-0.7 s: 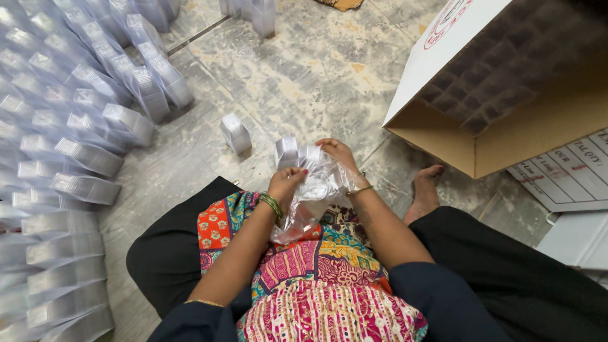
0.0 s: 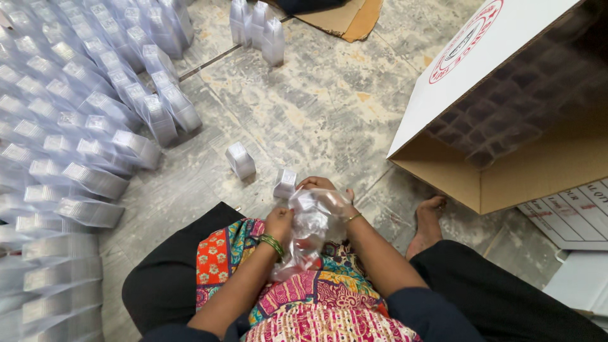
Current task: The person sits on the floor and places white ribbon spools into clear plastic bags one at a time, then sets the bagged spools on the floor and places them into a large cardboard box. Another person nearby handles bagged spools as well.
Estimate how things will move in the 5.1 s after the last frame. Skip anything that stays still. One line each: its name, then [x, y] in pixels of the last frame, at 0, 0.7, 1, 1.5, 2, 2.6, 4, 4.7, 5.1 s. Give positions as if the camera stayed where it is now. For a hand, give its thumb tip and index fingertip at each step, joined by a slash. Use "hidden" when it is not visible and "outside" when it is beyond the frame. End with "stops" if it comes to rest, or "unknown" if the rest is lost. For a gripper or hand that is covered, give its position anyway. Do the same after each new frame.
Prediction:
translucent white spool stack: [284, 184] [284, 184] [283, 180] [307, 166] [293, 168] stops
translucent white spool stack: [309, 215] [298, 208] [295, 209] [293, 193] [281, 180] hidden hidden hidden hidden
clear plastic bag: [306, 231] [285, 245] [284, 255] [272, 241] [272, 241] [291, 240] [285, 209] [296, 177] [284, 175]
left hand: [294, 206]/[293, 210] [279, 219]/[272, 207] [304, 222]/[284, 200] [295, 209]/[283, 183] [283, 199]/[271, 171] [256, 169]/[265, 152] [261, 178]/[263, 186] [270, 169]/[270, 174] [270, 182]/[265, 183]
right hand: [305, 183]/[297, 185] [300, 192]/[290, 165] [285, 194]/[275, 166] [298, 175]/[309, 153] [289, 189]/[292, 157] [307, 177]/[310, 170] [298, 193]/[291, 199] [300, 169]/[300, 167] [283, 182]/[289, 150]

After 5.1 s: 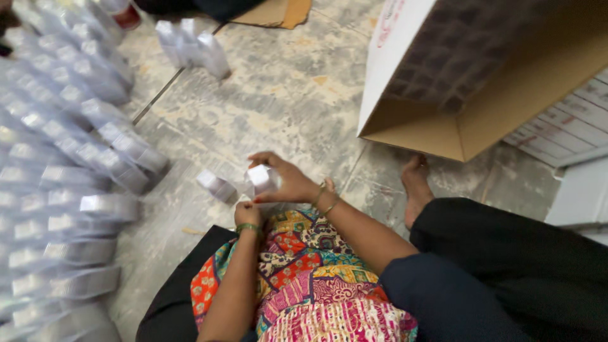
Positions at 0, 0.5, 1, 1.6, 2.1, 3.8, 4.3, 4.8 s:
translucent white spool stack: [261, 179] [265, 191] [403, 85] [498, 34] outside hidden hidden hidden
clear plastic bag: [263, 185] [266, 196] [408, 83] [506, 26] outside hidden hidden hidden
left hand: [255, 194]/[251, 197] [280, 191]/[253, 169] [279, 212]/[267, 197] [285, 236]/[279, 227] [285, 234]/[279, 227] [302, 250]/[296, 250] [289, 261]/[270, 237] [285, 261]/[260, 246]
right hand: [261, 194]/[258, 161] [266, 205]/[268, 188] [346, 118]/[365, 108] [440, 78]/[471, 72] outside outside [452, 208]/[457, 192] [448, 206]/[444, 199]

